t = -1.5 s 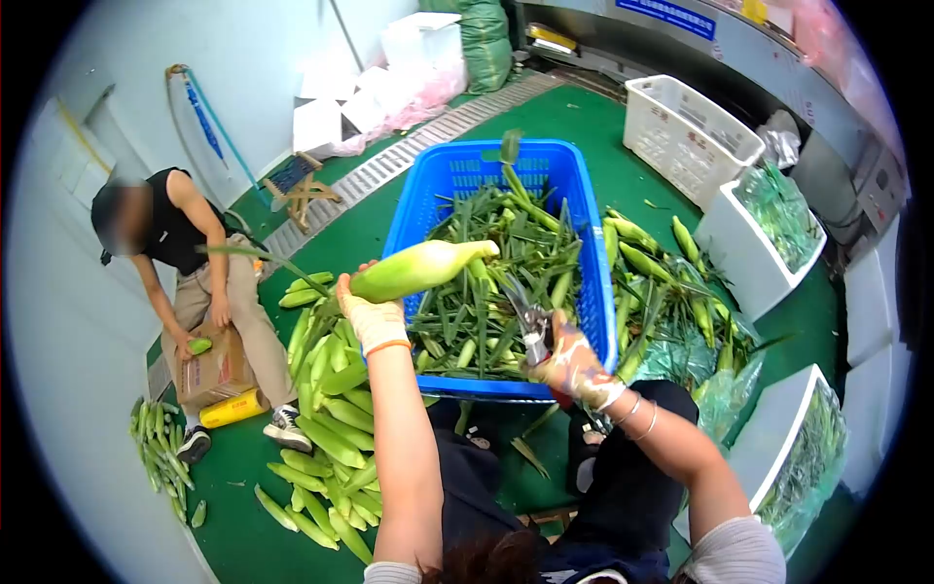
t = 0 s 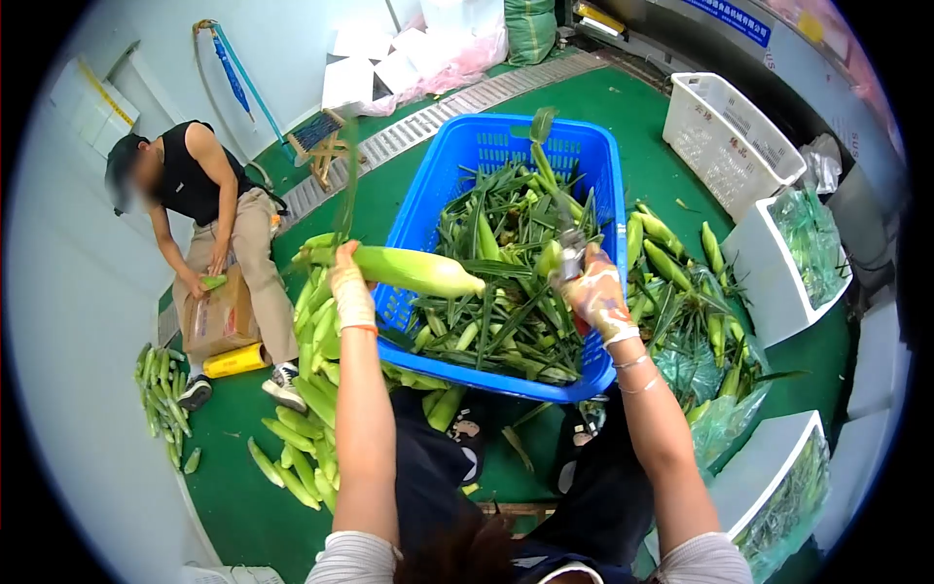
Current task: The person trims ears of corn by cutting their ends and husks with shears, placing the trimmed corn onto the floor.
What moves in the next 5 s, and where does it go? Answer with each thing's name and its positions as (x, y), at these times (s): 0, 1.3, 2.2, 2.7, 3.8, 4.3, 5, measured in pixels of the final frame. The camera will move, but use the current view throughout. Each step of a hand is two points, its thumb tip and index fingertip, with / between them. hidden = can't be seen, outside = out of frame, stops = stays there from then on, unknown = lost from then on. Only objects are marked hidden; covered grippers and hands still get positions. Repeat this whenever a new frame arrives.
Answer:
red-handled shears: (572, 263) (534, 350) (629, 373) (658, 320) (509, 291) (543, 243) (502, 304)
ear of corn with pale stalk: (401, 269) (448, 338) hidden hidden hidden hidden hidden
large leafy ear of corn: hidden hidden hidden (604, 301) (436, 243) (449, 249) (419, 283)
left hand: (350, 242)/(360, 245) (470, 347)/(477, 324) (356, 252)/(345, 235) (577, 293)/(576, 275) (340, 245)/(357, 243) (349, 244)/(376, 241) (345, 227)/(379, 235)
right hand: (554, 275)/(577, 262) (518, 371)/(521, 343) (623, 369)/(632, 374) (642, 339)/(657, 310) (497, 298)/(512, 288) (522, 232)/(518, 234) (470, 325)/(493, 300)

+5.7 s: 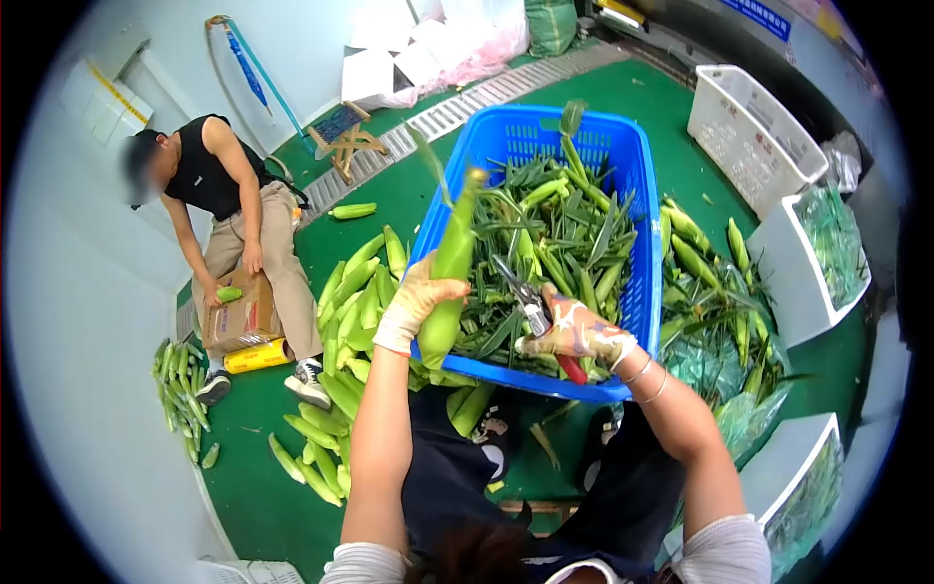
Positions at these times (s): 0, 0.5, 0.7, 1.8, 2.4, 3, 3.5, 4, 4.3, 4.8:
red-handled shears: (537, 320) (557, 330) (645, 281) (715, 241) (597, 336) (600, 310) (543, 343) (563, 334) (573, 313) (663, 249)
large leafy ear of corn: (450, 277) (480, 325) (378, 334) hidden hidden hidden hidden hidden hidden hidden
ear of corn with brown silk: hidden hidden hidden (694, 285) (497, 250) (462, 273) (478, 275) (477, 335) (464, 324) (432, 322)
left hand: (463, 282)/(456, 255) (482, 341)/(498, 328) (387, 307)/(388, 307) (659, 299)/(653, 270) (443, 222)/(454, 234) (449, 231)/(448, 230) (489, 292)/(462, 262) (508, 334)/(509, 323) (502, 304)/(483, 259) (449, 284)/(449, 282)
right hand: (527, 349)/(546, 313) (538, 346)/(542, 336) (624, 285)/(639, 274) (696, 266)/(712, 225) (577, 368)/(608, 328) (570, 333)/(579, 328) (522, 371)/(545, 341) (549, 363)/(551, 337) (546, 335)/(550, 319) (641, 255)/(641, 273)

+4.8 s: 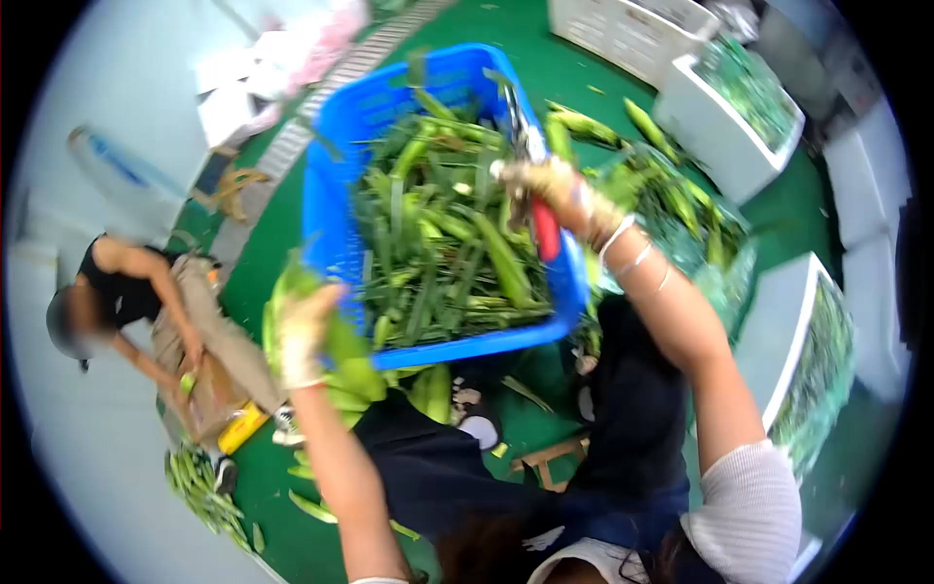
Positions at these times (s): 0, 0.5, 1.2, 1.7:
red-handled shears: (530, 164) (586, 281) (644, 259) (707, 109)
slender green ear of corn: hidden hidden (604, 246) (629, 118)
left hand: (332, 295)/(336, 291) (273, 303)/(258, 294) (419, 243)/(415, 219) (524, 229)/(521, 214)
right hand: (504, 182)/(517, 200) (574, 292)/(596, 283) (641, 269)/(653, 257) (698, 119)/(703, 105)

